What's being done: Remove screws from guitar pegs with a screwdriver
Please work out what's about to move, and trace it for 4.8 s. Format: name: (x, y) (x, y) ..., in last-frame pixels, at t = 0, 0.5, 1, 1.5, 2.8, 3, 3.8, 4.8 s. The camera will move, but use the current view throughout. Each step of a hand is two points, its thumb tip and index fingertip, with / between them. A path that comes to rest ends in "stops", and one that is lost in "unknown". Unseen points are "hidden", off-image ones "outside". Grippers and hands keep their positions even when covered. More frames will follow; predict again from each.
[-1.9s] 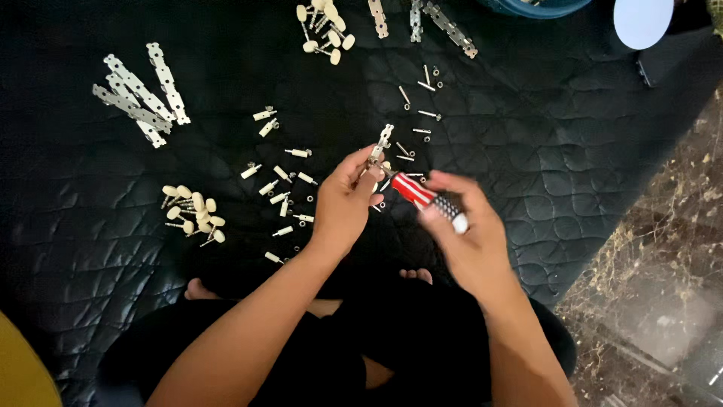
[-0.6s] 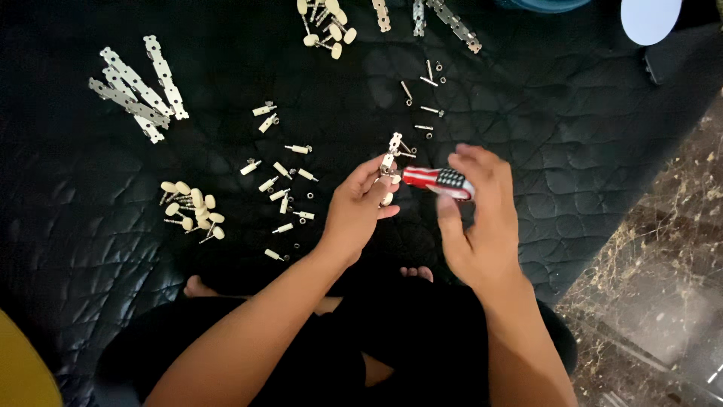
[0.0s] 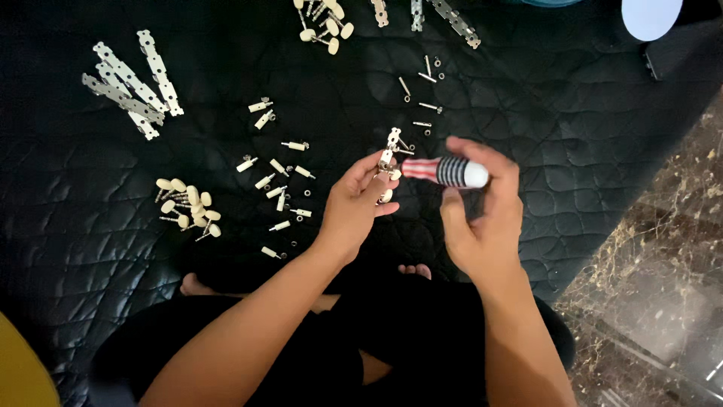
left hand: (383, 177)/(385, 156) (371, 169)/(378, 152) (369, 171)/(380, 152) (373, 172)/(382, 156) (370, 171)/(378, 154) (368, 171)/(376, 154) (371, 171)/(377, 154) (373, 174)/(378, 156)
right hand: (447, 186)/(466, 149) (431, 184)/(444, 151) (439, 180)/(451, 145) (442, 183)/(463, 145) (436, 177)/(455, 149) (441, 187)/(443, 158) (441, 181)/(456, 149) (445, 178)/(461, 150)

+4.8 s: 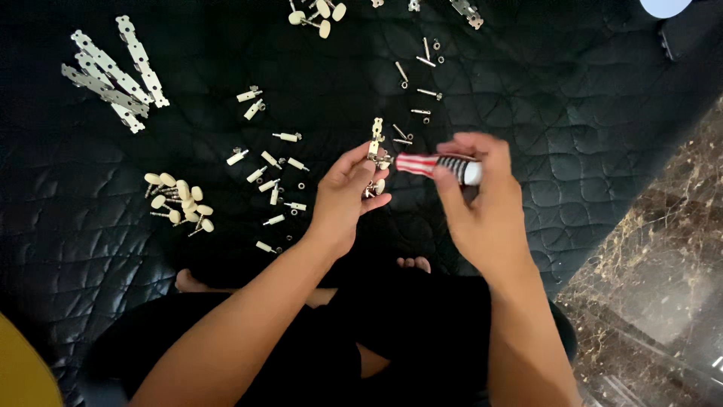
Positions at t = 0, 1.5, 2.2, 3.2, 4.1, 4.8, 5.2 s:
flag-patterned screwdriver: (435, 166) (448, 148) (435, 146) (443, 160) (452, 172) (412, 216) (431, 185)
metal tuner mounting plate: (374, 148) (361, 152) (364, 150) (367, 150) (374, 150) (390, 145) (358, 150)
cream-knobbed tuning peg: (382, 164) (372, 165) (373, 169) (373, 174) (383, 167) (397, 166) (428, 139)
cream-knobbed tuning peg: (378, 187) (367, 188) (365, 189) (362, 192) (374, 188) (389, 190) (369, 186)
left hand: (367, 166)/(372, 146) (354, 168)/(359, 150) (357, 165)/(361, 154) (370, 164)/(369, 161) (379, 172)/(370, 152) (382, 171)/(387, 154) (359, 168)/(360, 156)
right hand: (440, 170)/(457, 140) (466, 159)/(462, 134) (452, 156)/(447, 134) (463, 168)/(454, 147) (474, 147)/(473, 148) (399, 173)/(399, 162) (429, 146)/(440, 140)

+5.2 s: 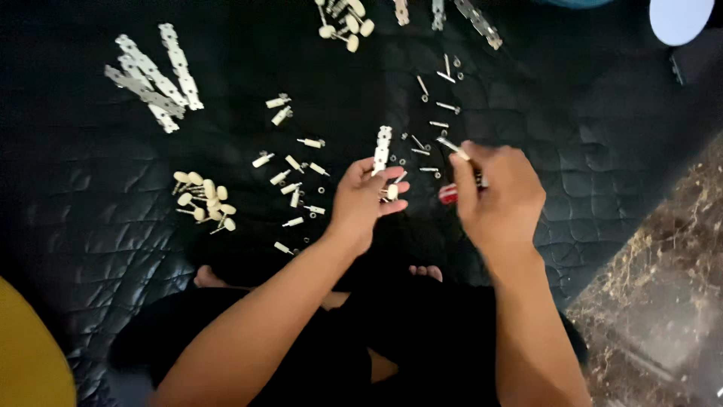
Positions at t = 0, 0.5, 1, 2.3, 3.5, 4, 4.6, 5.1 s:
flag-patterned screwdriver: (454, 192) (387, 81) (469, 185) (437, 199) (453, 186) (461, 174) (460, 181) (458, 176)
metal tuner mounting plate: (381, 157) (341, 131) (387, 128) (384, 121) (394, 126) (395, 131) stops
cream-knobbed tuning peg: (454, 148) (362, 29) stops
cream-knobbed tuning peg: (390, 192) (363, 165) (394, 162) (395, 152) (400, 156) (405, 160) (404, 159) (393, 153)
left hand: (382, 174)/(381, 163) (341, 147)/(348, 136) (387, 166)/(383, 137) (378, 160)/(391, 134) (386, 168)/(391, 139) (390, 175)/(395, 146) (392, 175)/(395, 144) (389, 171)/(392, 138)
right hand: (454, 154)/(464, 149) (379, 31)/(394, 19) (502, 198)/(493, 180) (430, 213)/(427, 186) (451, 199)/(460, 168) (476, 186)/(487, 149) (477, 198)/(492, 150) (498, 172)/(483, 152)

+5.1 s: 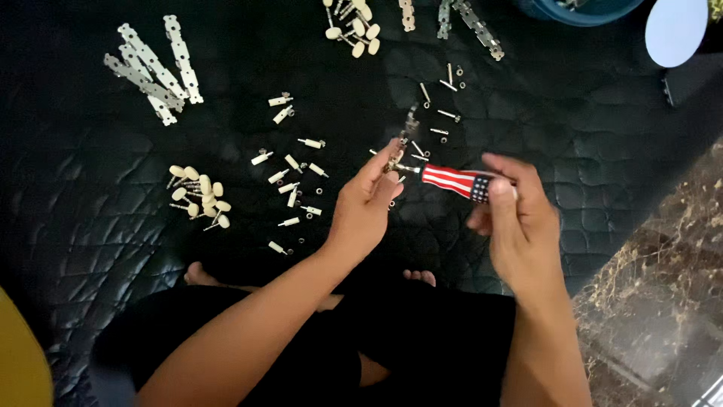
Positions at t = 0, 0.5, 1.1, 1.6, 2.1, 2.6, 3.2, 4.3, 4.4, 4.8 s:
metal tuner mounting plate: (404, 136) (392, 130) (396, 130) (393, 131) (394, 134) (394, 140) (373, 118) (412, 132) (411, 133) (420, 153)
cream-knobbed tuning peg: (396, 157) (398, 154) (404, 158) (403, 161) (401, 162) (396, 148) (402, 148) (410, 177) (411, 179) (400, 175)
left hand: (392, 175)/(396, 142) (390, 172)/(388, 140) (393, 173)/(394, 143) (392, 173)/(395, 146) (392, 174)/(392, 145) (388, 171)/(388, 136) (392, 163)/(389, 135) (404, 180)/(404, 154) (403, 179)/(405, 154) (409, 181)/(404, 159)
right hand: (501, 181)/(487, 161) (473, 207)/(491, 160) (481, 191)/(494, 159) (471, 199)/(486, 165) (474, 194)/(475, 169) (482, 192)/(479, 169) (465, 193)/(502, 160) (485, 196)/(518, 149) (486, 207)/(493, 169) (485, 197)/(505, 163)

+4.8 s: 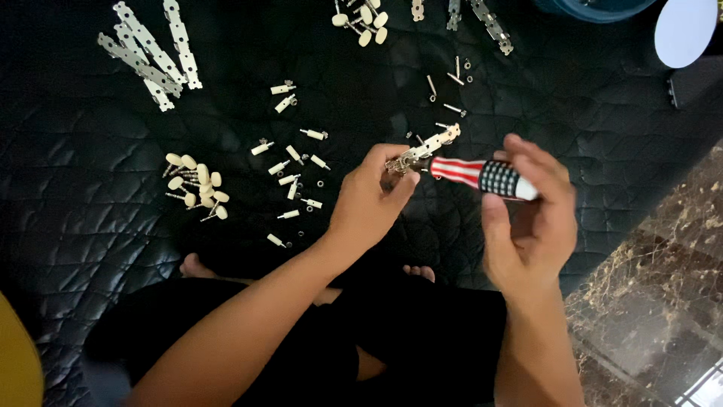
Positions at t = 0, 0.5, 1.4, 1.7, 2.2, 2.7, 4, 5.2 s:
flag-patterned screwdriver: (477, 175) (473, 192) (495, 155) (439, 165) (424, 162) (419, 170) (459, 174) (439, 121)
metal tuner mounting plate: (426, 148) (423, 174) (413, 168) (415, 148) (407, 143) (399, 131) (421, 108) (331, 74)
cream-knobbed tuning peg: (404, 170) hidden hidden hidden (395, 165) (400, 162) (421, 158) (411, 101)
left hand: (414, 177)/(409, 153) (417, 190)/(421, 168) (407, 176)/(409, 165) (400, 168)/(397, 154) (394, 173)/(395, 154) (388, 157)/(388, 151) (403, 164)/(409, 135) (350, 110)/(352, 105)
right hand: (495, 196)/(518, 162) (482, 194)/(506, 183) (556, 153)/(552, 124) (406, 151)/(411, 150) (400, 165)/(400, 155) (399, 170)/(395, 156) (427, 158)/(421, 155) (410, 107)/(414, 95)

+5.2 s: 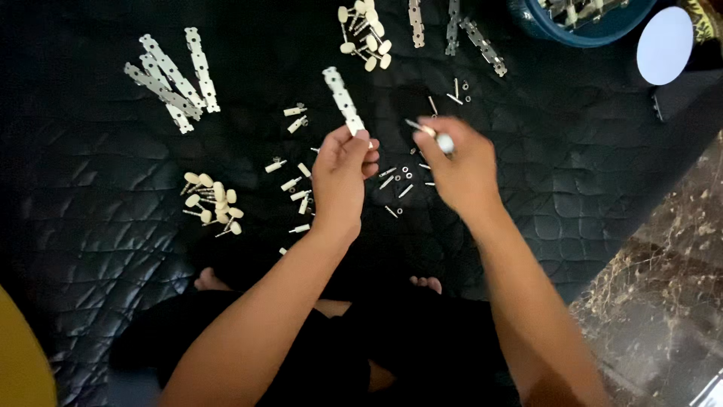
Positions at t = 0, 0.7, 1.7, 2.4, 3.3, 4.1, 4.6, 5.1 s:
flag-patterned screwdriver: (445, 145) (498, 172) (492, 186) stops
metal tuner mounting plate: (345, 103) (351, 104) (419, 130) (475, 27) stops
cream-knobbed tuning peg: (421, 128) (364, 66) hidden hidden hidden hidden hidden hidden
three-peg guitar tuner assembly: hidden hidden hidden hidden hidden outside (589, 16) (607, 1)
left hand: (364, 136)/(364, 131) (367, 141)/(365, 131) (415, 177)/(410, 168) (420, 171)/(422, 161) (424, 173)/(427, 160) (427, 171)/(433, 159) (433, 179)/(439, 166) (433, 174)/(438, 165)
right hand: (417, 132)/(421, 121) (478, 162)/(485, 141) (410, 158)/(405, 157) outside outside (585, 2)/(592, 3) (617, 21)/(614, 5) (656, 26)/(633, 1)

